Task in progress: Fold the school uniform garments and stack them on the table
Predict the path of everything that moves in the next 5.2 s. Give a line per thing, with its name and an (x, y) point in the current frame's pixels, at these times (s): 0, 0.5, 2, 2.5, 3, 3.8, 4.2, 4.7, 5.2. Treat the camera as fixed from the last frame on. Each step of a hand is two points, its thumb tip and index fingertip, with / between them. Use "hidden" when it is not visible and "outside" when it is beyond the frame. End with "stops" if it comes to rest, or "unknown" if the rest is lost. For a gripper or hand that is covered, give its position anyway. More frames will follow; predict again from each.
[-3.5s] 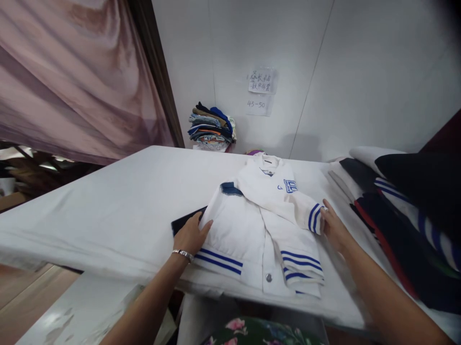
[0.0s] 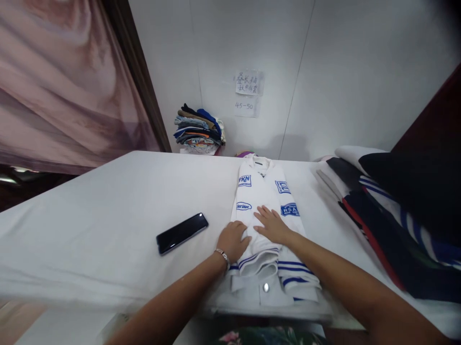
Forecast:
white jacket with blue stripes and patches: (265, 225) (267, 223) (231, 225) (234, 218) (242, 216) stops
left hand: (249, 238)/(248, 232) (242, 240)/(237, 231) (165, 239)/(180, 219) (174, 187)/(184, 183) (208, 182)/(208, 177) (255, 203)/(252, 198) (261, 207)/(265, 205) (260, 199)/(263, 198) (258, 198)/(257, 197)
right hand: (254, 227)/(253, 213) (297, 215)/(301, 206) (283, 176)/(287, 174) (321, 214)/(323, 204) (341, 237)/(342, 223) (295, 211)/(290, 213) (298, 214)/(294, 216) (296, 211)/(290, 211) (306, 198)/(304, 199)

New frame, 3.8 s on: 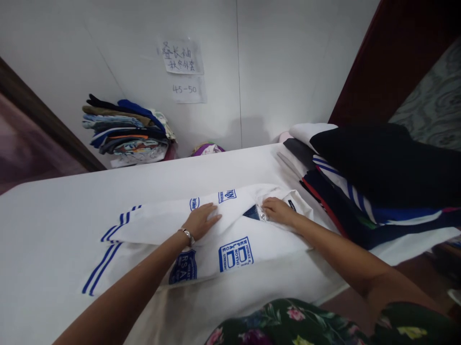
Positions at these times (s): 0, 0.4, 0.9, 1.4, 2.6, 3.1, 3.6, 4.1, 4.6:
white jacket with blue stripes and patches: (209, 236) (209, 237) (209, 237) (209, 238) (225, 234) (227, 232) (226, 232) (207, 239) (207, 239)
left hand: (220, 216)/(218, 208) (229, 218)/(233, 212) (224, 210)/(228, 206) (222, 211)/(222, 206) (161, 210)/(163, 205) (161, 218)/(160, 208) (155, 218)/(159, 212) (203, 221)/(202, 210) (202, 220)/(201, 210)
right hand: (265, 208)/(260, 211) (268, 210)/(265, 212) (265, 207)/(260, 207) (272, 190)/(271, 190) unknown

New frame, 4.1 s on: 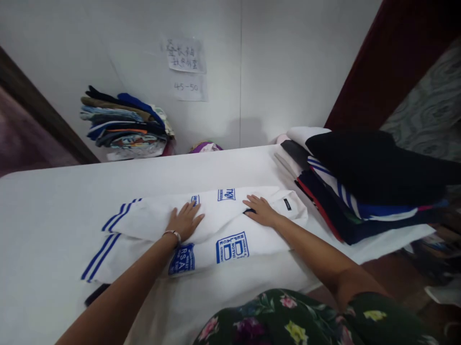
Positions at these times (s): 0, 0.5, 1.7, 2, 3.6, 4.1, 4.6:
white jacket with blue stripes and patches: (205, 232) (205, 232) (206, 229) (223, 229) (223, 231) (222, 230) (225, 228)
right hand: (245, 214)/(242, 202) (298, 204)/(297, 196) (237, 200)/(237, 185) (214, 224)/(214, 210) stops

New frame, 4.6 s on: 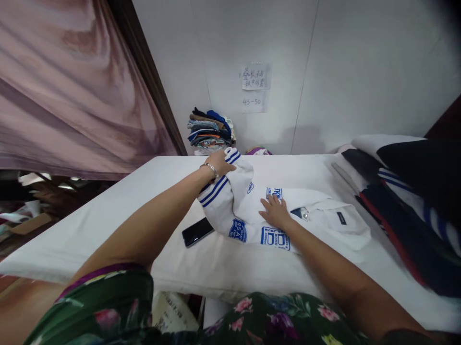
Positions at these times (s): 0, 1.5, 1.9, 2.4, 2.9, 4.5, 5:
white jacket with blue stripes and patches: (270, 216) (306, 219) (302, 218) (296, 221) stops
left hand: (234, 169)/(225, 157) (315, 222)/(308, 207) (300, 195)/(294, 187) (278, 191)/(278, 188) (270, 184)/(263, 187) (270, 191)/(266, 190) (270, 191)/(266, 190)
right hand: (260, 212)/(261, 200) (358, 197)/(358, 191) (311, 197)/(314, 180) (315, 205)/(318, 196) (315, 205)/(318, 196) (315, 204)/(318, 196) (321, 209)/(324, 202)

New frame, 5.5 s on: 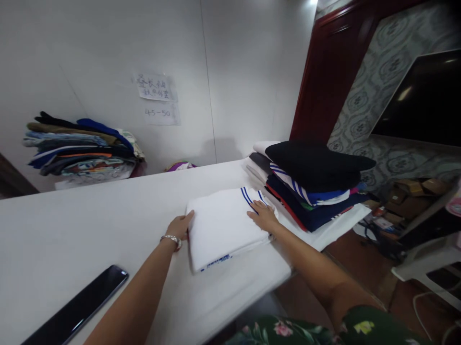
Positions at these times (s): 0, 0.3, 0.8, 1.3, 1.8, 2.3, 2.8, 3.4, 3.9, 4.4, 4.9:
left hand: (194, 212)/(191, 219) (206, 233)/(191, 222) (204, 232)/(189, 225) (211, 266)/(214, 244) (196, 273)/(209, 251) (200, 222)/(199, 218) (193, 200)/(194, 198) (195, 202)/(194, 200) (195, 206)/(196, 205) (224, 211)/(217, 205) (223, 211)/(215, 203)
right hand: (249, 211)/(250, 204) (252, 211)/(251, 206) (257, 221)/(257, 212) (261, 238)/(251, 226) (267, 241)/(253, 231) (266, 242)/(252, 231) (262, 241)/(251, 227) (236, 192)/(239, 194) (237, 194)/(240, 195) (237, 194)/(241, 193) (225, 206)/(225, 199)

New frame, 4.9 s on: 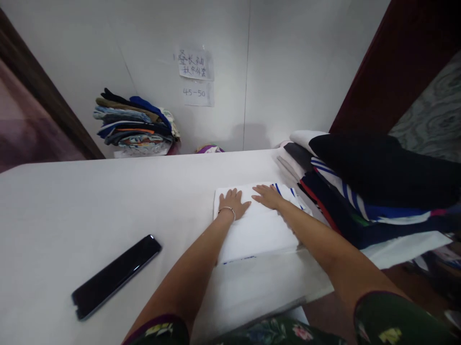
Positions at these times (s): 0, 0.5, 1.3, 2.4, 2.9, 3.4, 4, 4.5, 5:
left hand: (250, 202)/(242, 192) (249, 202)/(242, 192) (235, 198)/(227, 192) (234, 221)/(216, 206) (234, 221)/(217, 206) (234, 221)/(218, 207) (234, 220)/(219, 207) (252, 234)/(244, 212) (249, 232)/(242, 212)
right hand: (252, 197)/(252, 189) (279, 194)/(281, 187) (287, 219)/(285, 206) (261, 231)/(256, 213) (244, 229)/(240, 211) (246, 210)/(247, 199) (266, 200)/(266, 192) (264, 196)/(265, 189) (257, 202)/(256, 192)

